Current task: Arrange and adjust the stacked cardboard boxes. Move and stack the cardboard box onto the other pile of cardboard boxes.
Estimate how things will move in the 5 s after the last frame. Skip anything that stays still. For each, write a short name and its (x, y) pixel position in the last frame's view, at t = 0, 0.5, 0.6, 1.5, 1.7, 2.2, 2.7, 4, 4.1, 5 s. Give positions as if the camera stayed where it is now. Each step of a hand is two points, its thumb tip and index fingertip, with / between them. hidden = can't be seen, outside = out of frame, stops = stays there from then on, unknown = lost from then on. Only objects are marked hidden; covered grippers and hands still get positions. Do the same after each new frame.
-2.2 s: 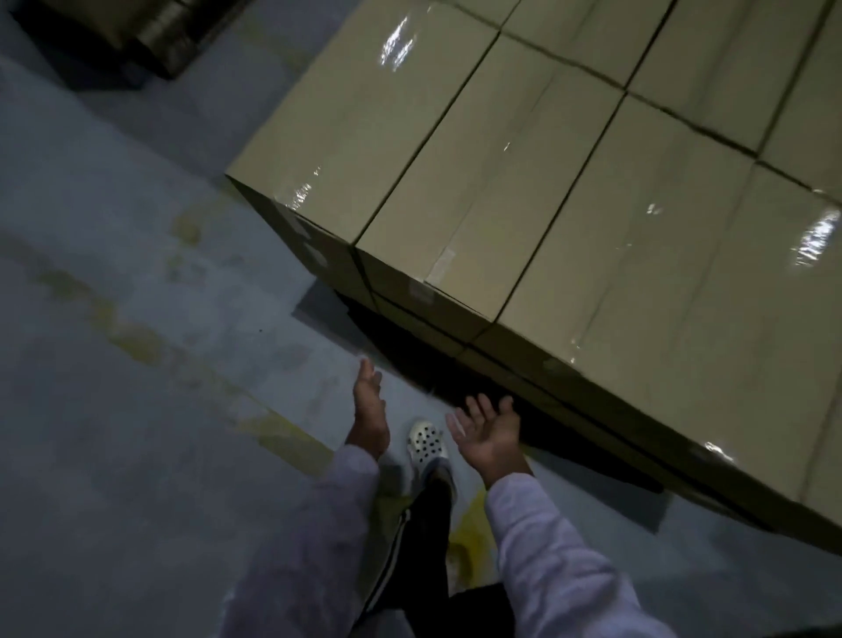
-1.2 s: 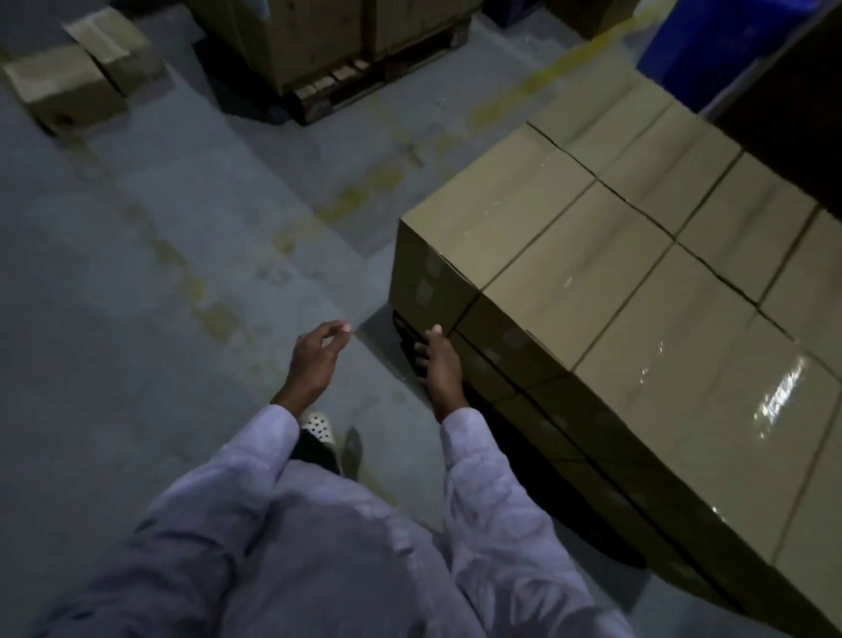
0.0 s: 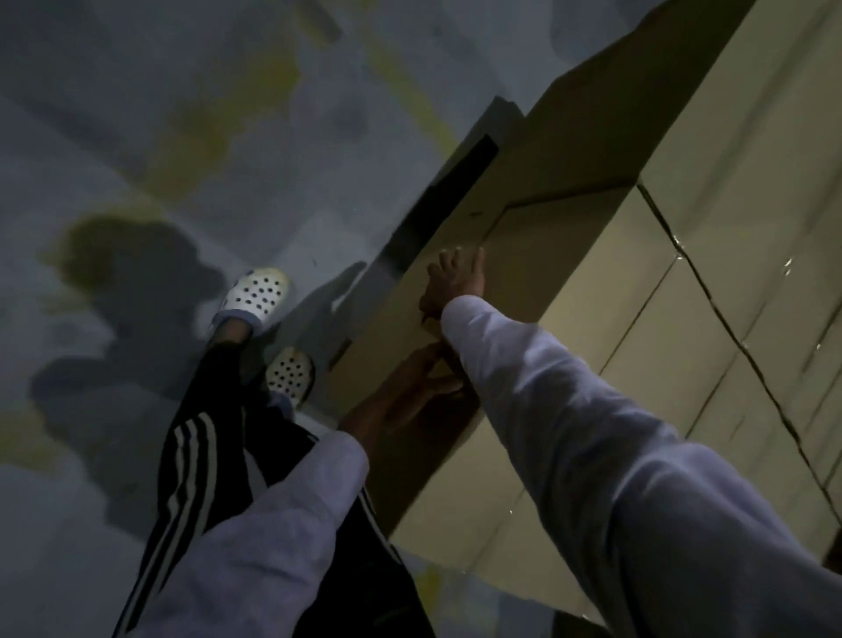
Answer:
left hand: (450, 377)/(445, 340) (426, 320)/(422, 304) (429, 303)/(421, 294) (569, 112)/(606, 60) (684, 222)/(705, 210) unknown
right hand: (420, 288)/(428, 255) (474, 214)/(495, 172) (488, 217)/(513, 181) (630, 114)/(668, 108) (755, 317)/(820, 263) outside outside outside outside outside

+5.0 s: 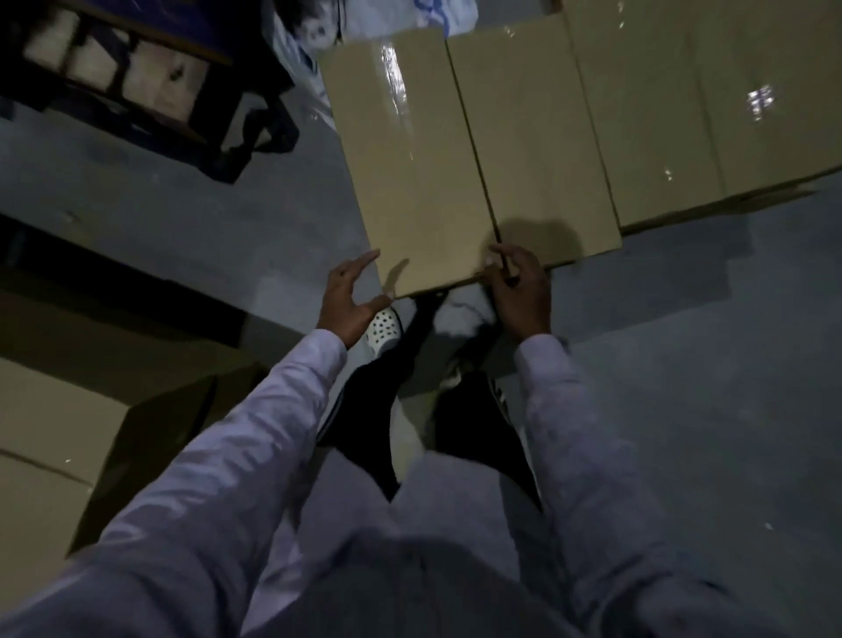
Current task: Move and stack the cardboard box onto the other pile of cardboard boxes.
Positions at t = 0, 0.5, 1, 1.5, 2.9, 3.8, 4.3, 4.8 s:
taped brown cardboard box: (410, 160) (411, 173) (393, 163) (106, 287) outside outside outside outside
left hand: (391, 293)/(379, 254) (398, 291)/(410, 260) (376, 262)/(386, 240) (54, 629)/(19, 602) outside outside outside outside
right hand: (490, 256)/(492, 243) (451, 263)/(469, 234) (445, 242)/(460, 211) (241, 541)/(238, 403) outside outside outside outside

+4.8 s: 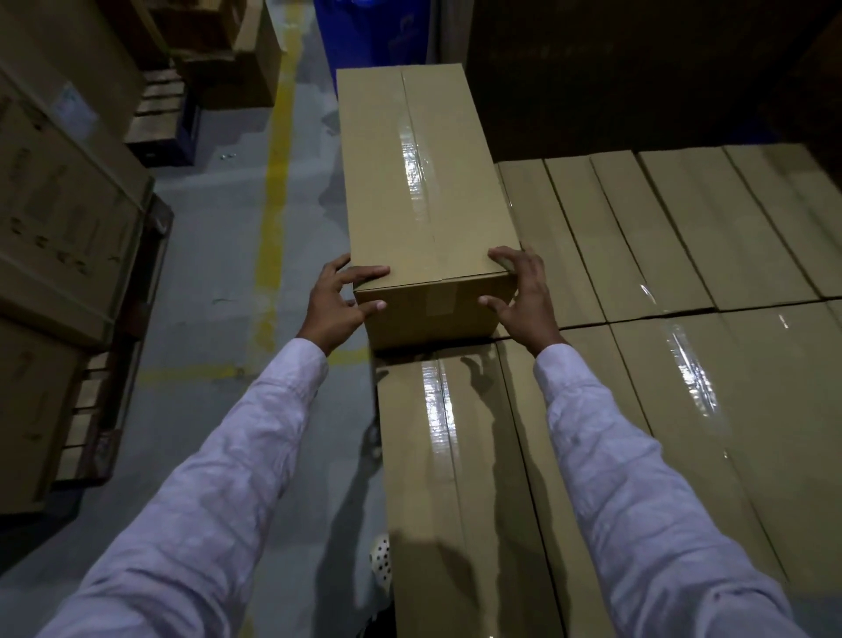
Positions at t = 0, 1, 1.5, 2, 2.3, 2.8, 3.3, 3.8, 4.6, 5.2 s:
taped brown cardboard box: (421, 195) (394, 193) stops
left hand: (385, 301)/(384, 262) outside outside outside outside outside outside outside outside outside
right hand: (483, 298)/(494, 247) outside outside outside outside outside outside outside outside outside

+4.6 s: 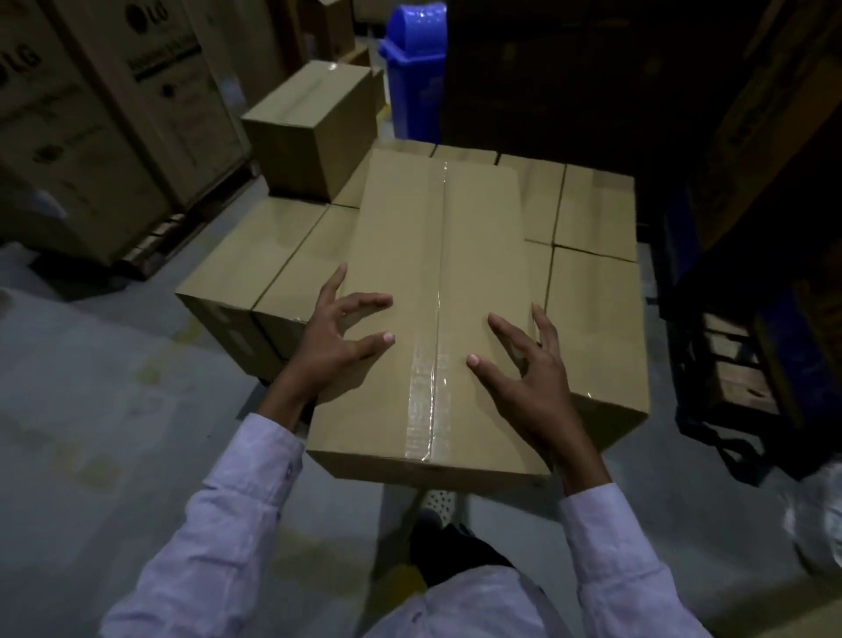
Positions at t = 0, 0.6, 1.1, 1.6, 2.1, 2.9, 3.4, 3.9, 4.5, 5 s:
taped brown cardboard box: (313, 121) (313, 121) (313, 121) (313, 121) (313, 121) (313, 121) (313, 121) (308, 111) (297, 98) (289, 88)
taped brown cardboard box: (434, 313) (356, 152) (337, 119) (326, 112) (333, 107) (344, 92) (345, 90) (345, 86) (342, 86) (339, 83)
left hand: (390, 338)/(390, 301) (332, 178)/(333, 156) (323, 144)/(321, 133) (287, 137)/(297, 113) (295, 154)/(312, 130) (317, 136)/(317, 132) (320, 136)/(317, 136) (276, 122)/(256, 121) (273, 125)/(256, 119) (274, 131)/(259, 119)
right hand: (470, 355)/(492, 310) (378, 179)/(396, 159) (352, 143)/(370, 133) (297, 202)/(309, 171) (330, 188)/(325, 156) (348, 156)/(344, 130) (350, 152)/(346, 129) (374, 136)/(406, 141) stops

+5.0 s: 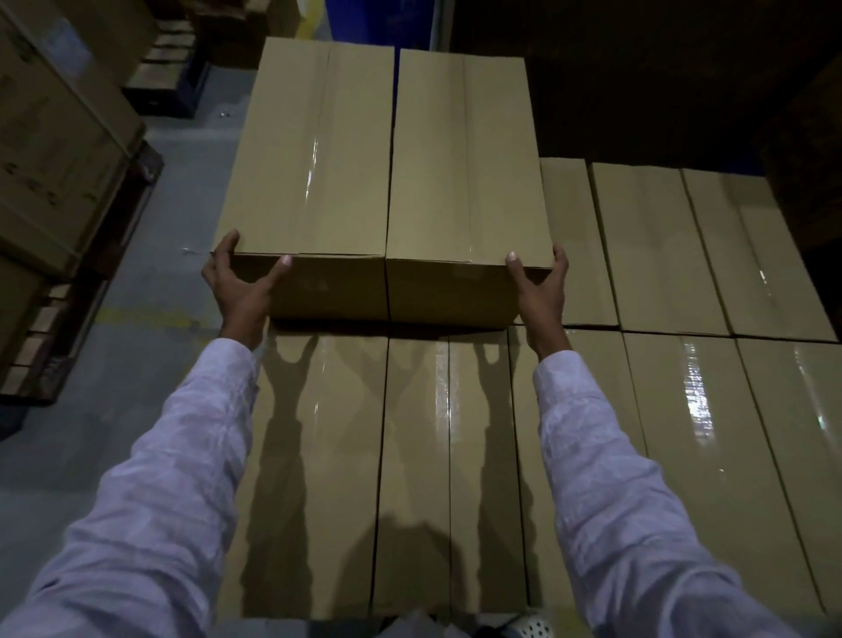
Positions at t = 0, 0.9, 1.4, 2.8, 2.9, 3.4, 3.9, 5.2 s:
taped brown cardboard box: (313, 168) (327, 182) stops
taped brown cardboard box: (464, 178) (428, 176) stops
left hand: (293, 256)/(244, 228) outside outside outside outside outside outside outside
right hand: (510, 250)/(555, 239) outside outside outside outside outside outside outside

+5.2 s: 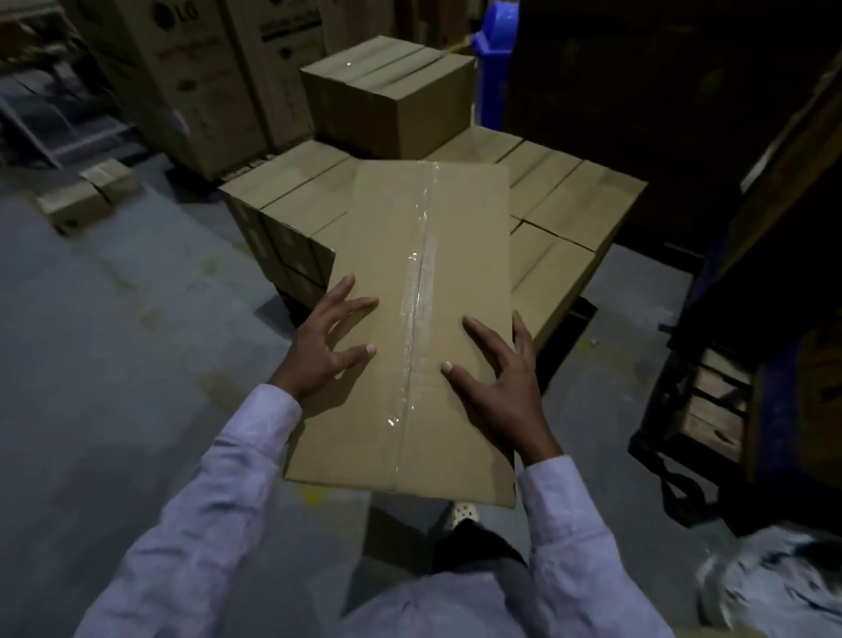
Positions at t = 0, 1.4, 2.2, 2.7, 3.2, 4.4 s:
taped brown cardboard box: (414, 322) (426, 162) (424, 123) (433, 121) (446, 117) (455, 106)
left hand: (375, 342)/(374, 297) (398, 146)/(407, 132) (370, 139)/(380, 123) (375, 139)/(386, 120) (389, 120)/(399, 102) (400, 122)/(399, 115)
right hand: (448, 364)/(470, 314) (419, 158)/(439, 143) (401, 146)/(428, 136) (415, 156)/(433, 140) (433, 145)/(444, 130) (445, 142)/(453, 119)

